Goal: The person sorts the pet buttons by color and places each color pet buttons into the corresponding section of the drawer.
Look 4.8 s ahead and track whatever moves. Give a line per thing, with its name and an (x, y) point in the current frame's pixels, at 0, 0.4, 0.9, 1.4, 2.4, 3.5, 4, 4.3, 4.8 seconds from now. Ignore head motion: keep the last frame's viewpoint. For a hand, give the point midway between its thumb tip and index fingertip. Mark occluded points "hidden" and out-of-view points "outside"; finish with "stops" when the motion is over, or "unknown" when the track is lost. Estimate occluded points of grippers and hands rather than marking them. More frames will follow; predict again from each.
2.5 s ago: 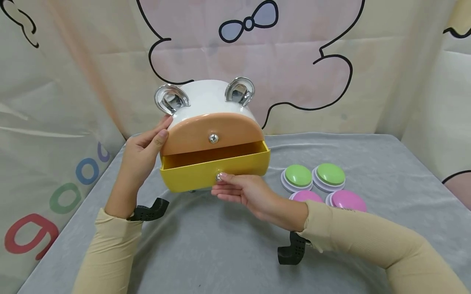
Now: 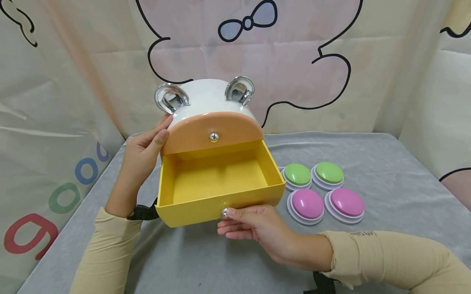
right hand: (224, 218) (225, 221) (226, 224) (238, 245) (302, 175) (302, 171) (302, 173) (302, 173) (305, 169)

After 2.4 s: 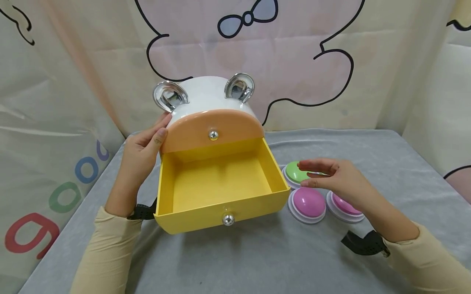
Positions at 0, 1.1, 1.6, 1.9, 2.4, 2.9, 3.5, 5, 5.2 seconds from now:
green pet button: (296, 173) (296, 173) (299, 172) (299, 172) (302, 169) (302, 161) (296, 146) (231, 161) (221, 162)
right hand: (304, 174) (304, 169) (303, 171) (303, 172) (307, 167) (308, 158) (305, 143) (237, 162) (225, 161)

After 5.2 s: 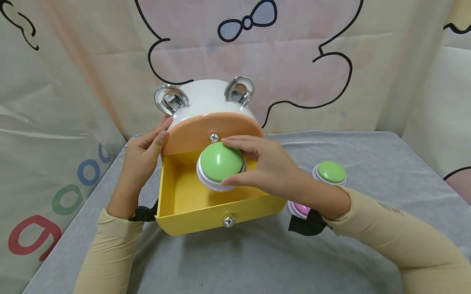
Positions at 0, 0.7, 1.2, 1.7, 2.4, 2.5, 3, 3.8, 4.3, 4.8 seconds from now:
green pet button: (221, 164) (192, 175) (191, 186) (190, 190) (192, 195) stops
right hand: (225, 163) (194, 173) (191, 183) (191, 188) (192, 191) (193, 187) (247, 158) (334, 149) (340, 156) (342, 166)

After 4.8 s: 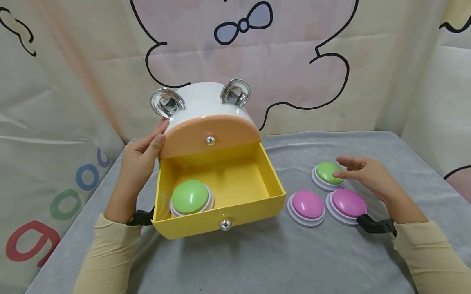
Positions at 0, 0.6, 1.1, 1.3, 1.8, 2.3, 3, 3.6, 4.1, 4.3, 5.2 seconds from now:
green pet button: (329, 175) (329, 175) (329, 174) (328, 174) (330, 167) (323, 162) (293, 161) (254, 165) (238, 174) (235, 177) (231, 185)
right hand: (340, 167) (336, 171) (335, 173) (335, 173) (338, 163) (334, 159) (303, 154) (261, 160) (242, 171) (238, 174) (232, 186)

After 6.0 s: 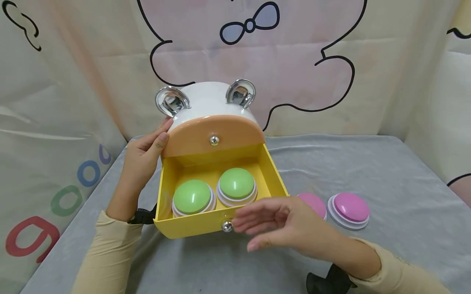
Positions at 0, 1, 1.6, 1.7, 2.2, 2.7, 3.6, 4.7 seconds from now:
yellow drawer: (219, 200) (219, 200) (219, 199) (219, 199) (220, 198) (219, 195) (218, 187) (215, 172)
right hand: (245, 231) (229, 236) (228, 231) (227, 231) (227, 230) (226, 222) (222, 204) (219, 183)

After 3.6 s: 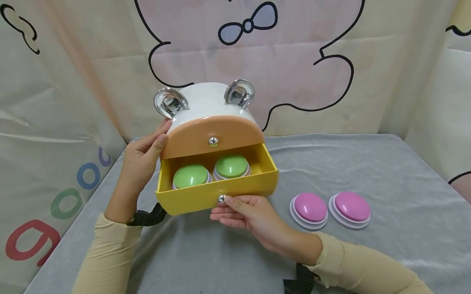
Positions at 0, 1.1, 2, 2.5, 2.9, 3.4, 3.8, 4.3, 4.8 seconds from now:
yellow drawer: (217, 188) (215, 173) (213, 166) stops
left hand: (171, 127) (171, 126) (171, 127) (171, 126) (171, 126) (171, 127) (172, 128) (176, 136) (177, 139)
right hand: (222, 205) (219, 184) (218, 175) (218, 172) (218, 171) (218, 170) (218, 170) (220, 181) (222, 201)

